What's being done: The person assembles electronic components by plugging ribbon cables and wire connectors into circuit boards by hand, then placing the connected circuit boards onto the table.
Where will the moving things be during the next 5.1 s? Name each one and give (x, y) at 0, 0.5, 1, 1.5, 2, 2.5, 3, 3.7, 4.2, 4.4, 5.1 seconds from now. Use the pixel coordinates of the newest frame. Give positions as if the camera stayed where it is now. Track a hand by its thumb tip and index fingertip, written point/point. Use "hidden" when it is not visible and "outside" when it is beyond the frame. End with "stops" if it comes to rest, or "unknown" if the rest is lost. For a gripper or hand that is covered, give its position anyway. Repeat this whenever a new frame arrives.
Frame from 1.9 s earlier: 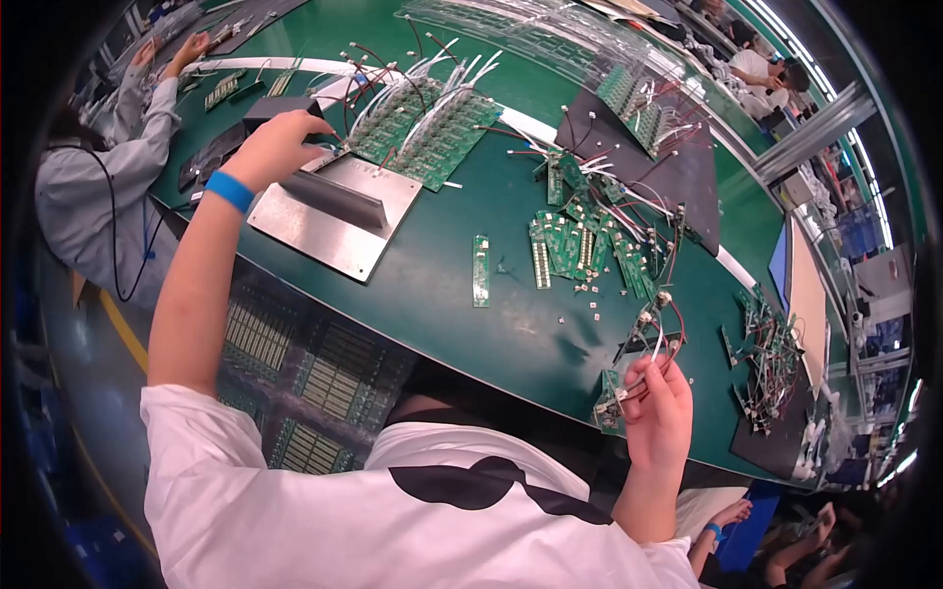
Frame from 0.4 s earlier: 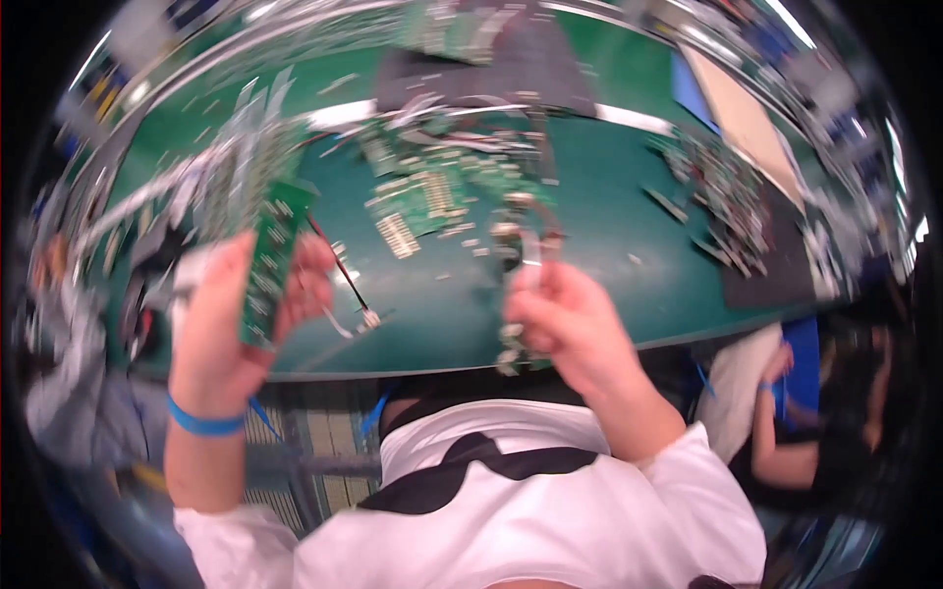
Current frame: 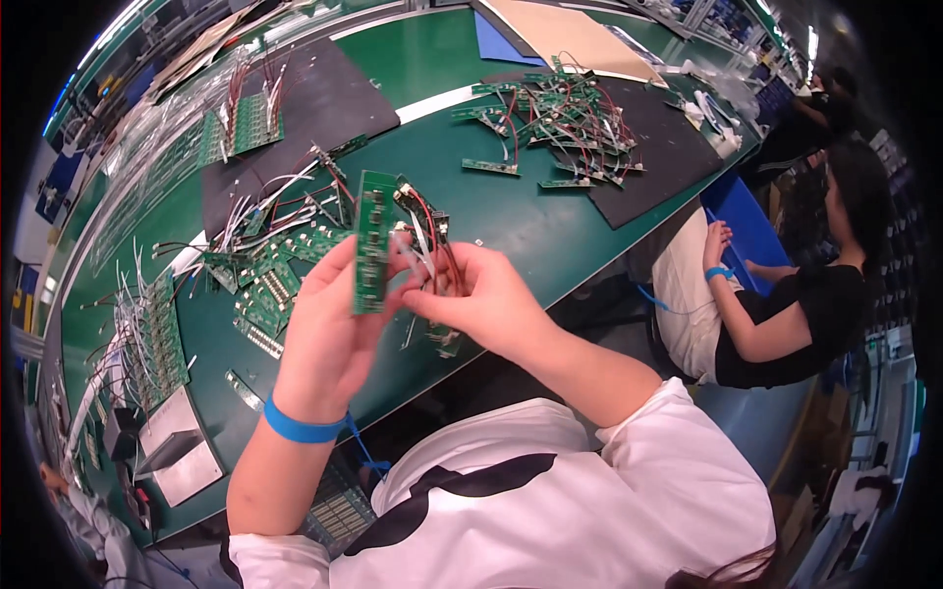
bunch of wired circuit boards: (439, 287) (569, 167) (580, 80) (563, 87) hidden hidden hidden hidden hidden hidden hidden
green circuit board with attached wires: (373, 243) (514, 215) hidden hidden hidden hidden hidden hidden hidden hidden hidden
narrow green LED circuit board: (245, 392) (245, 392) (245, 392) (245, 392) (249, 400) (279, 357) (256, 368) (350, 373) (358, 382) (356, 379) (354, 325)
left hand: (372, 250)/(392, 234) (442, 209)/(468, 186) (268, 369)/(482, 440) (324, 357)/(491, 308) (272, 405)/(226, 376) (282, 357)/(244, 316) (243, 358)/(214, 339) (329, 378)/(292, 345) (337, 386)/(311, 367) (338, 382)/(320, 364) (321, 347)/(309, 331)
right hand: (408, 300)/(413, 278) (564, 134)/(556, 135) (591, 60)/(596, 60) (566, 82)/(575, 75) (397, 183)/(392, 146) (340, 302)/(312, 248) (460, 261)/(479, 188) (367, 397)/(363, 386) (388, 402)/(375, 385) (374, 398)/(361, 377) (364, 327)/(360, 334)

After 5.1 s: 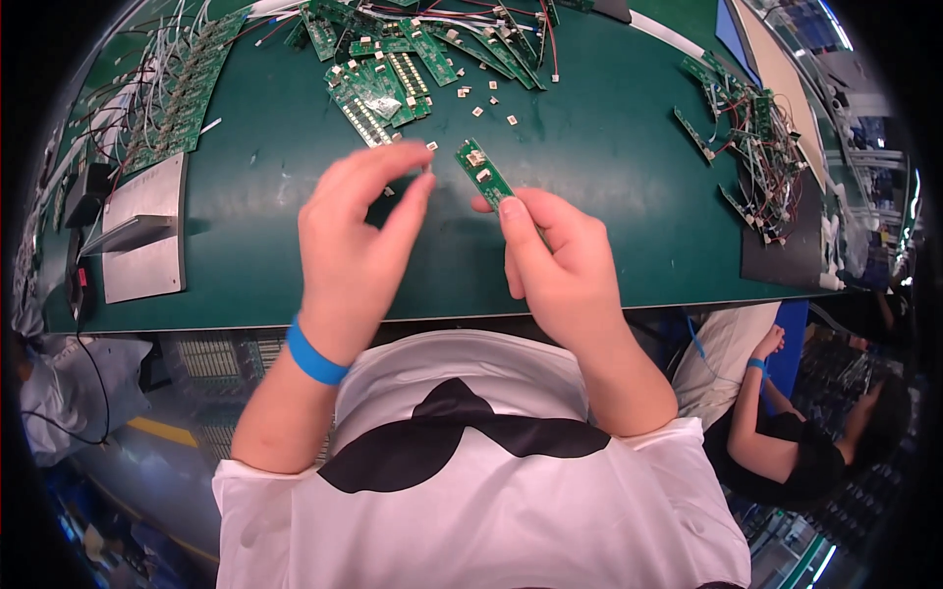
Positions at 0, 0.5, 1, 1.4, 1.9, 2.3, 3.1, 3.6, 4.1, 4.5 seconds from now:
narrow green LED circuit board: (497, 191) (491, 251) (497, 248) (494, 258) (482, 207) (501, 114) (476, 105) (503, 136) (484, 120) (449, 91)
circuit board with ribbon cable and red-black wire: hidden hidden hidden hidden hidden hidden outside (566, 159) (575, 155) (581, 96)
left hand: (421, 189)/(421, 159) (447, 280)/(481, 270) (449, 281)/(487, 295) (444, 295)/(476, 313) (472, 216)/(481, 195) (485, 121)/(499, 121) (462, 117)/(481, 112) (466, 139)/(472, 134) (447, 118)/(462, 116) (417, 88)/(426, 84)
right hand: (508, 203)/(485, 204) (501, 252)/(493, 297) (513, 246)/(525, 303) (504, 260)/(514, 310) (511, 181)/(511, 230) outside outside (558, 120)/(550, 123) (568, 125)/(566, 107) (670, 63)/(642, 60)

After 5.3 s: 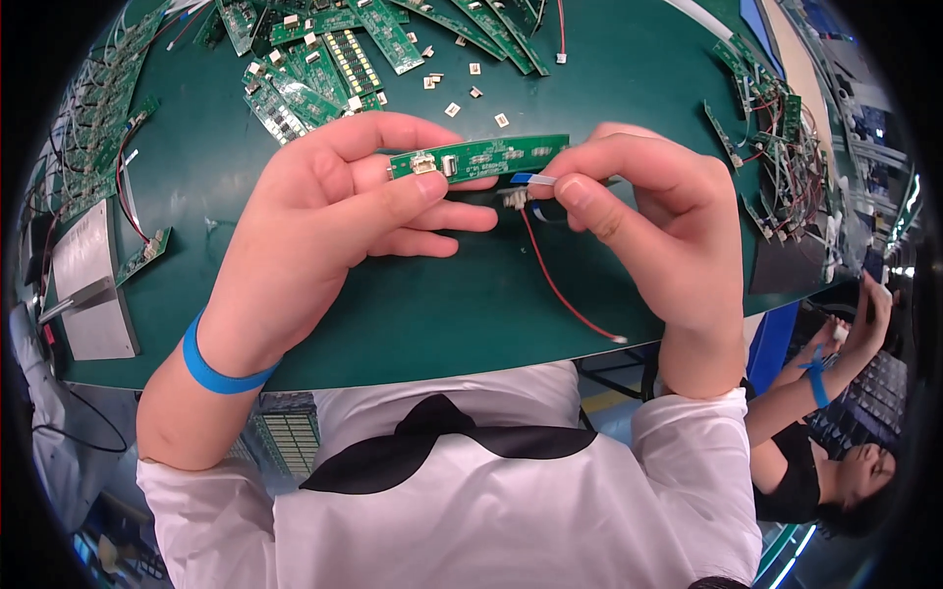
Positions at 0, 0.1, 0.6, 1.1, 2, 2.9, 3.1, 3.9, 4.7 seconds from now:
narrow green LED circuit board: (480, 159) (483, 165) (484, 177) (485, 177) (461, 192) (439, 195) (440, 210) (388, 130) (367, 143)
circuit board with ribbon cable and red-black wire: (516, 199) hidden hidden hidden hidden (566, 210) (590, 197) (535, 270) (484, 219)
left hand: (432, 170)/(453, 139) (438, 172)/(461, 144) (442, 187)/(468, 156) (445, 191)/(468, 156) (449, 199)/(465, 169) (399, 211)/(420, 192) (390, 212)/(415, 206) (396, 156)/(396, 99) (382, 160)/(390, 99)
right hand: (561, 191)/(553, 192) (559, 195)/(555, 195) (543, 194)/(543, 195) (543, 188)/(543, 189) (512, 213)/(509, 207) (562, 115)/(569, 132) (607, 64)/(557, 95) (692, 89)/(680, 33) (494, 268)/(540, 158)

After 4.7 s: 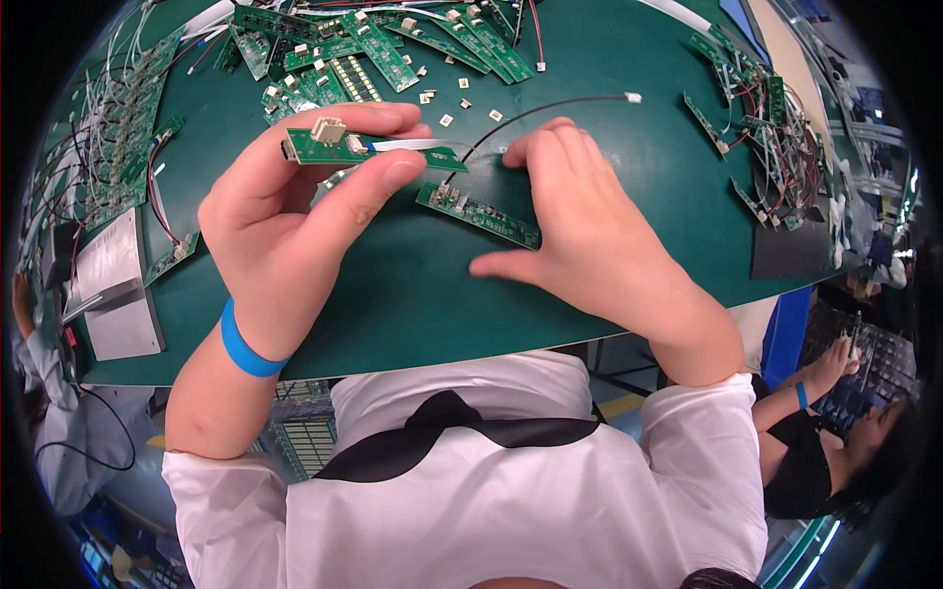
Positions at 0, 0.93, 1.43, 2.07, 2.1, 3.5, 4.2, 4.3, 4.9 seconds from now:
narrow green LED circuit board: (371, 150) (391, 128) (415, 127) (397, 137) (398, 135) (437, 194) (446, 206) stops
circuit board with ribbon cable and red-black wire: (479, 215) (539, 155) (551, 155) (556, 180) (561, 184) (511, 240) (510, 165) stops
left hand: (383, 163)/(387, 115) (411, 158)/(417, 93) (414, 166)/(417, 112) (393, 160)/(403, 104) (387, 159)/(402, 102) (442, 215)/(451, 127) (469, 288)/(480, 177) (461, 274)/(472, 185) (420, 232)/(458, 187)
right hand: (492, 259)/(523, 157) (491, 251)/(476, 236) (512, 252)/(519, 206) (593, 206)/(562, 130) (598, 201)/(565, 122) (657, 160)/(554, 188) (502, 216)/(508, 190) (501, 218)/(506, 188) (487, 226)/(484, 205)

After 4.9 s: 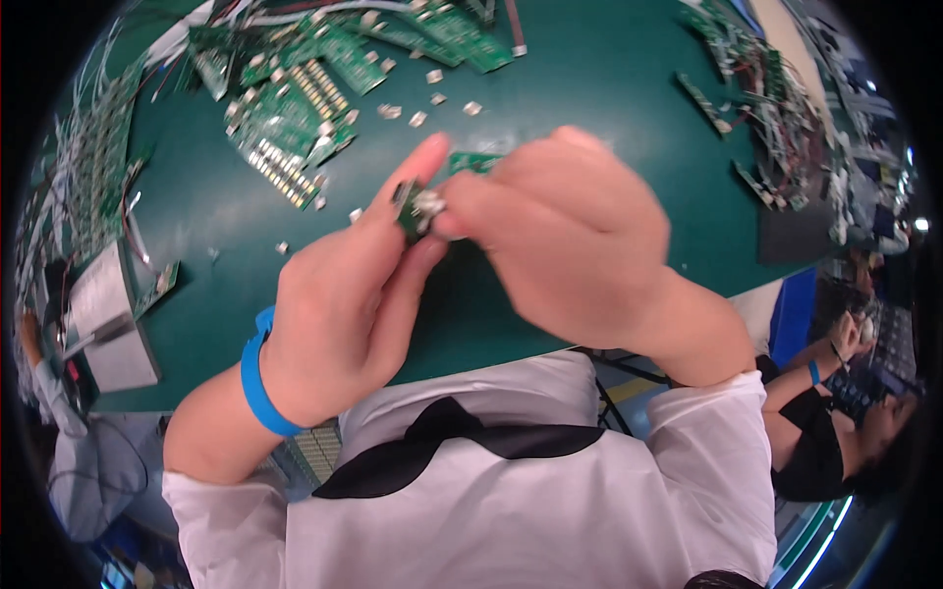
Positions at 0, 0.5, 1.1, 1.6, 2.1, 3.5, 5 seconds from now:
narrow green LED circuit board: (417, 211) (368, 187) hidden hidden hidden hidden hidden
narrow green LED circuit board: hidden hidden hidden (407, 42) (383, 117) (460, 126) (474, 179)
left hand: (394, 248)/(430, 196) (375, 211)/(391, 153) (407, 183)/(421, 117) (265, 83)/(262, 144) (291, 103)/(358, 78) (344, 143)/(366, 122) (388, 242)/(352, 218)
right hand: (464, 237)/(456, 218) (426, 203)/(425, 192) (774, 135)/(754, 131) (406, 71)/(415, 46) (457, 112)/(436, 91) (492, 141)/(485, 113) (500, 212)/(465, 146)

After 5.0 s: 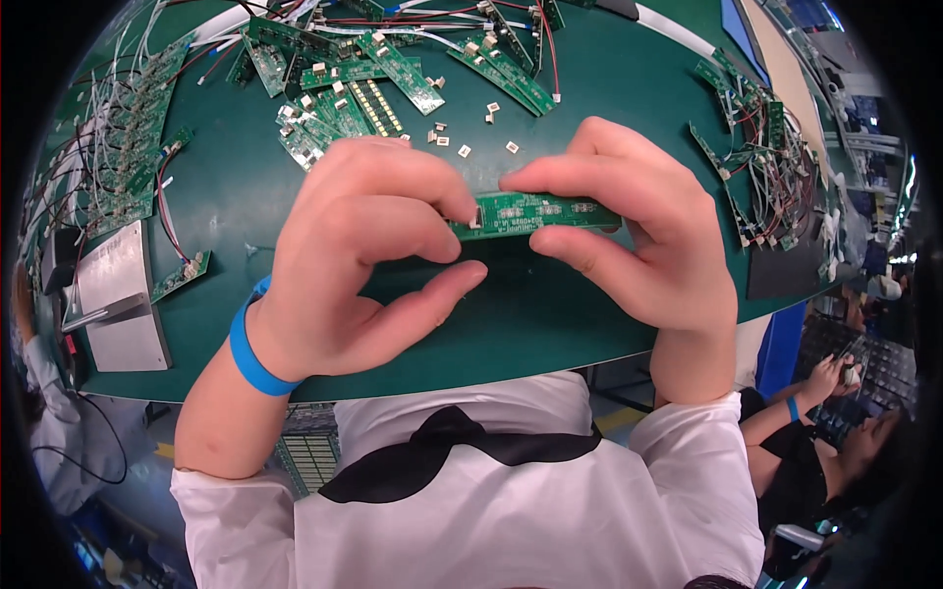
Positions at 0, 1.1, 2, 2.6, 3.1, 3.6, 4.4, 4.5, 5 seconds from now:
narrow green LED circuit board: (530, 215) (513, 255) (492, 193) (504, 216) (506, 221) (496, 209) (480, 193) (474, 190) (483, 219)
circuit board with ribbon cable and red-black wire: hidden hidden outside (552, 27) (562, 53) (574, 133) (522, 221) (523, 221) (576, 225)
left hand: (441, 259)/(436, 235) (467, 309)/(465, 299) (457, 221)/(462, 194) (480, 232)/(500, 204) (474, 237)/(488, 203) (465, 225)/(479, 189) (448, 208)/(470, 173) (442, 204)/(462, 167) (462, 226)/(483, 188)
right hand: (544, 244)/(527, 186) (507, 227)/(490, 228) (584, 67)/(571, 56) (434, 1)/outside outside (575, 124)/(594, 125) (568, 186)/(549, 171) (560, 203)/(561, 197) (546, 230)/(551, 214)

